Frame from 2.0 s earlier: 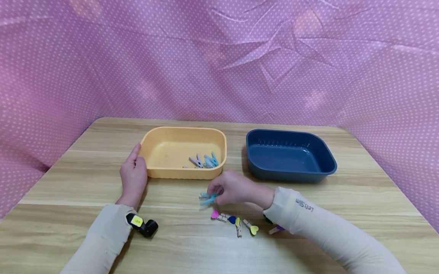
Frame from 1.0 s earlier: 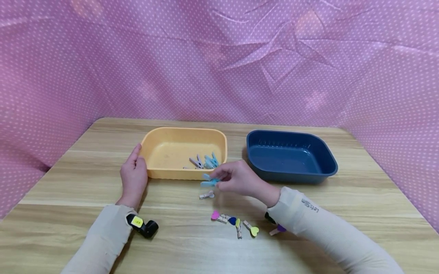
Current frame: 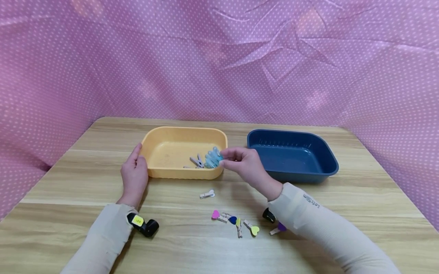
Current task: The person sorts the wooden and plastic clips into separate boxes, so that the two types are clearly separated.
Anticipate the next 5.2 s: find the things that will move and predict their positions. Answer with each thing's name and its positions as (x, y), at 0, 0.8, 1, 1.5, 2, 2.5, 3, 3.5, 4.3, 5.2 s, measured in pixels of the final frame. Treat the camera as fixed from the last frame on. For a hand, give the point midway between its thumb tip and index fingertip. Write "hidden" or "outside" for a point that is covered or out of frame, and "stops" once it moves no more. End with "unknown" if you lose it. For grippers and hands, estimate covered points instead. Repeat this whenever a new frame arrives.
light blue plastic clip: (216, 155) (214, 144) (212, 143) (211, 141) (207, 160) stops
right hand: (217, 159) (213, 147) (212, 146) (211, 144) (216, 146) (224, 142) (244, 134) (282, 127) (324, 138) (326, 148)

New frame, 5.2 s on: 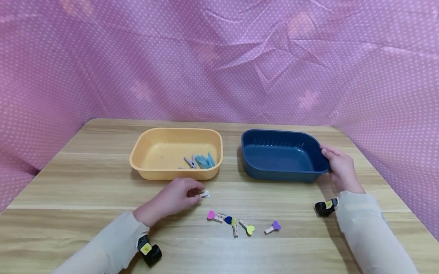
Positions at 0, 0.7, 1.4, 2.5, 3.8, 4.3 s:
wooden clip with white heart: (203, 195) (203, 194) (204, 194) (208, 191) (219, 186) (223, 181)
left hand: (201, 195) (203, 196) (203, 194) (207, 192) (217, 187) (221, 182)

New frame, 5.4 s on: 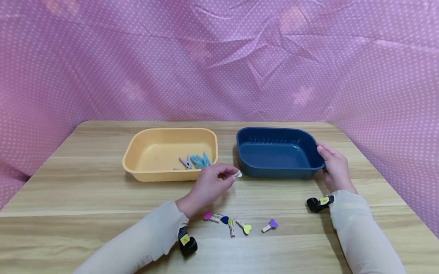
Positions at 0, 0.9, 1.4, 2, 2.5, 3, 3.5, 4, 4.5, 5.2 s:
wooden clip with white heart: (237, 175) (246, 165) (251, 161) (255, 154) (252, 164) stops
left hand: (234, 176) (245, 166) (248, 161) (253, 155) (252, 153) (246, 156) (247, 164) (245, 169) (243, 174) (229, 183)

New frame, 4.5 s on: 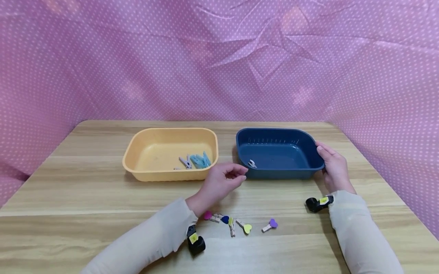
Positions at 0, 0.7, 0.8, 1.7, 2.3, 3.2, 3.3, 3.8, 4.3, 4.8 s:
left hand: (243, 174) (229, 182) (227, 183) (210, 203) (210, 210) (209, 217) (209, 217) (209, 217) (209, 214) (209, 210)

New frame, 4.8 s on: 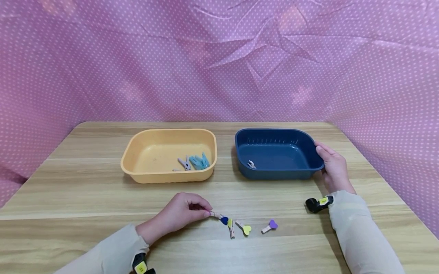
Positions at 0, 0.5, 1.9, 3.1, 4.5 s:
wooden clip with pink heart: (211, 214) (208, 204) (215, 190) (238, 174) (249, 160)
left hand: (208, 211) (206, 204) (211, 189) (233, 173) (244, 159)

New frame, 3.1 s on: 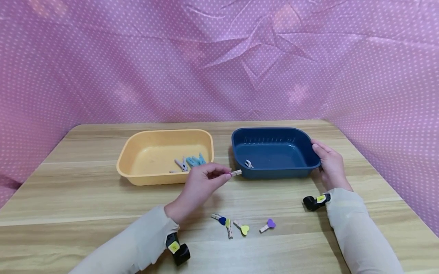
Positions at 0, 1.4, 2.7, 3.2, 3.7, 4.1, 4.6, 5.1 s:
wooden clip with pink heart: (234, 174) (245, 160) (245, 164) stops
left hand: (229, 173) (240, 159) (245, 152) (244, 153) (239, 155) (238, 159) (237, 164) (234, 169)

